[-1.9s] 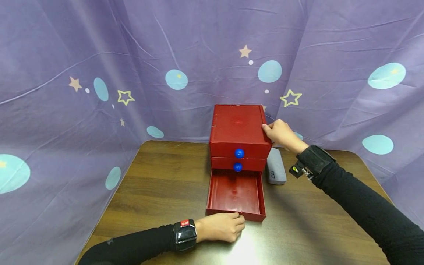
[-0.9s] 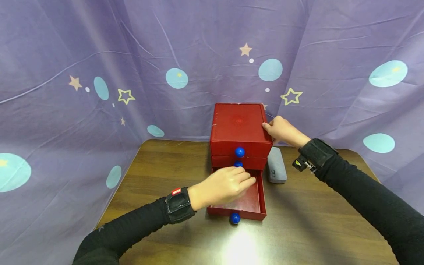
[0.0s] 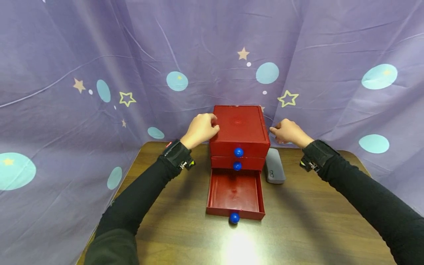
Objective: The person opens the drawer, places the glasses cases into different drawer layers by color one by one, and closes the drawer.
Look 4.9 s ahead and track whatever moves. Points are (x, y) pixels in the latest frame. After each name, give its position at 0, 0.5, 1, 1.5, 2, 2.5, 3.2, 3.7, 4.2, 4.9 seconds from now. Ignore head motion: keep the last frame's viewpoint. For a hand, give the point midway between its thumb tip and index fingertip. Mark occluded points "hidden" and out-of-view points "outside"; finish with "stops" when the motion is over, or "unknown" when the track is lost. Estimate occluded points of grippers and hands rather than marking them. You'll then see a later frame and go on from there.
gray glasses case: (275, 166) (275, 166) (275, 166) (275, 166) (274, 165) (275, 166) (278, 167) (283, 174) (290, 179) (264, 186)
right hand: (277, 135) (281, 144) (277, 160) (278, 161) (276, 162) (279, 166) (281, 170) (286, 173) (289, 180) (263, 188)

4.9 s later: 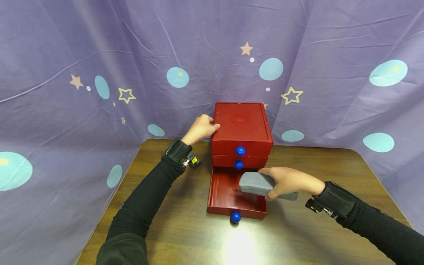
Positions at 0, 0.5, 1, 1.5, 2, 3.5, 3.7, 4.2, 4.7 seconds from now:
gray glasses case: (268, 186) (252, 186) (246, 188) (240, 188) (237, 187) stops
right hand: (266, 188) (251, 190) (246, 190) (241, 190) (238, 189) (237, 190) (238, 190) (239, 188) (231, 197)

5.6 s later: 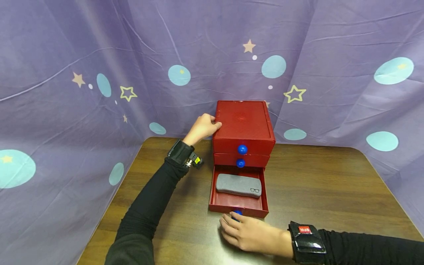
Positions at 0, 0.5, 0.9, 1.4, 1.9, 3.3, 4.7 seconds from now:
red drawer with blue knob: (239, 191) (239, 191) (239, 191) (239, 191) (239, 185) (239, 173) (240, 170)
right hand: (232, 238) (239, 236) (242, 231) (242, 228) (242, 214) (240, 185) (239, 180)

